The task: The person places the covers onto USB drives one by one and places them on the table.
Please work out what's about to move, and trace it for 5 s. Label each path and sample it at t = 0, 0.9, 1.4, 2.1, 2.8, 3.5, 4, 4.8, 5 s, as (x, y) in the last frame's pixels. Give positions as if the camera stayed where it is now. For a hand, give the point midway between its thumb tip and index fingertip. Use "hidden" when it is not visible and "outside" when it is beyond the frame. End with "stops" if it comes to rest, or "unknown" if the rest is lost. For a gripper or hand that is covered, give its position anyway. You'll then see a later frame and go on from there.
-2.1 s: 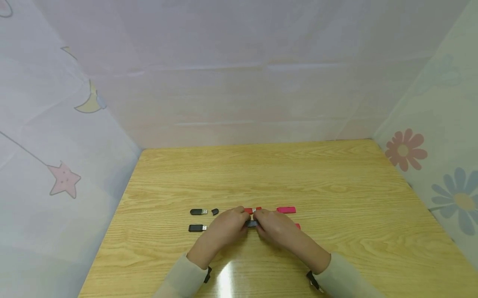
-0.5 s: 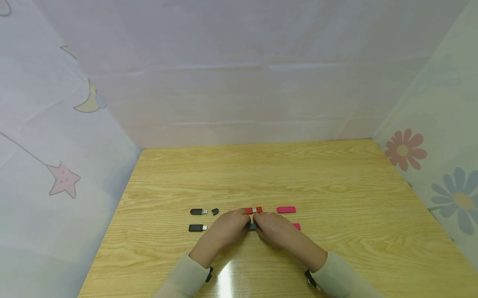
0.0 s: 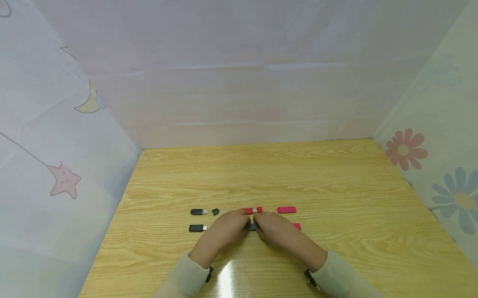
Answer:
left hand: (250, 229) (251, 217) (251, 213) (250, 214) (250, 213) (249, 212) (247, 212) (247, 209) (248, 208)
right hand: (264, 230) (264, 217) (265, 213) (266, 216) (264, 212) (266, 211) (267, 209) stops

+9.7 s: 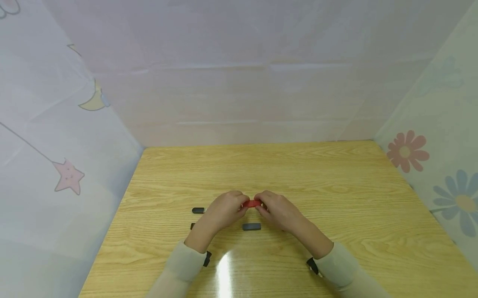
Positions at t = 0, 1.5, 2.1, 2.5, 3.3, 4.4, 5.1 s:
left hand: (253, 208) (253, 209) (252, 212) (252, 212) (252, 213) (251, 213) (237, 215)

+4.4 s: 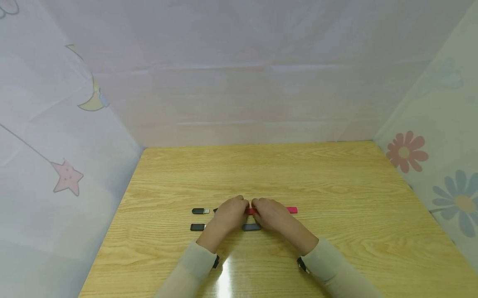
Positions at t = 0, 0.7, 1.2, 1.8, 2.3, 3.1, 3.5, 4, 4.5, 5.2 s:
black rectangular USB drive: (198, 227) (198, 227) (198, 227) (198, 227) (199, 228) (207, 223) (230, 219) (245, 214) (249, 211) (252, 212)
black square USB cap: hidden hidden (218, 225) (218, 225) (217, 226) (231, 218) (253, 210) (264, 211) stops
left hand: (251, 213) (238, 216) (210, 227) (200, 231) (201, 232) (209, 229) (231, 222) (249, 217) (252, 215) (255, 216)
right hand: (261, 215) (253, 211) (240, 225) (224, 231) (223, 229) (236, 222) (256, 215) (268, 215) stops

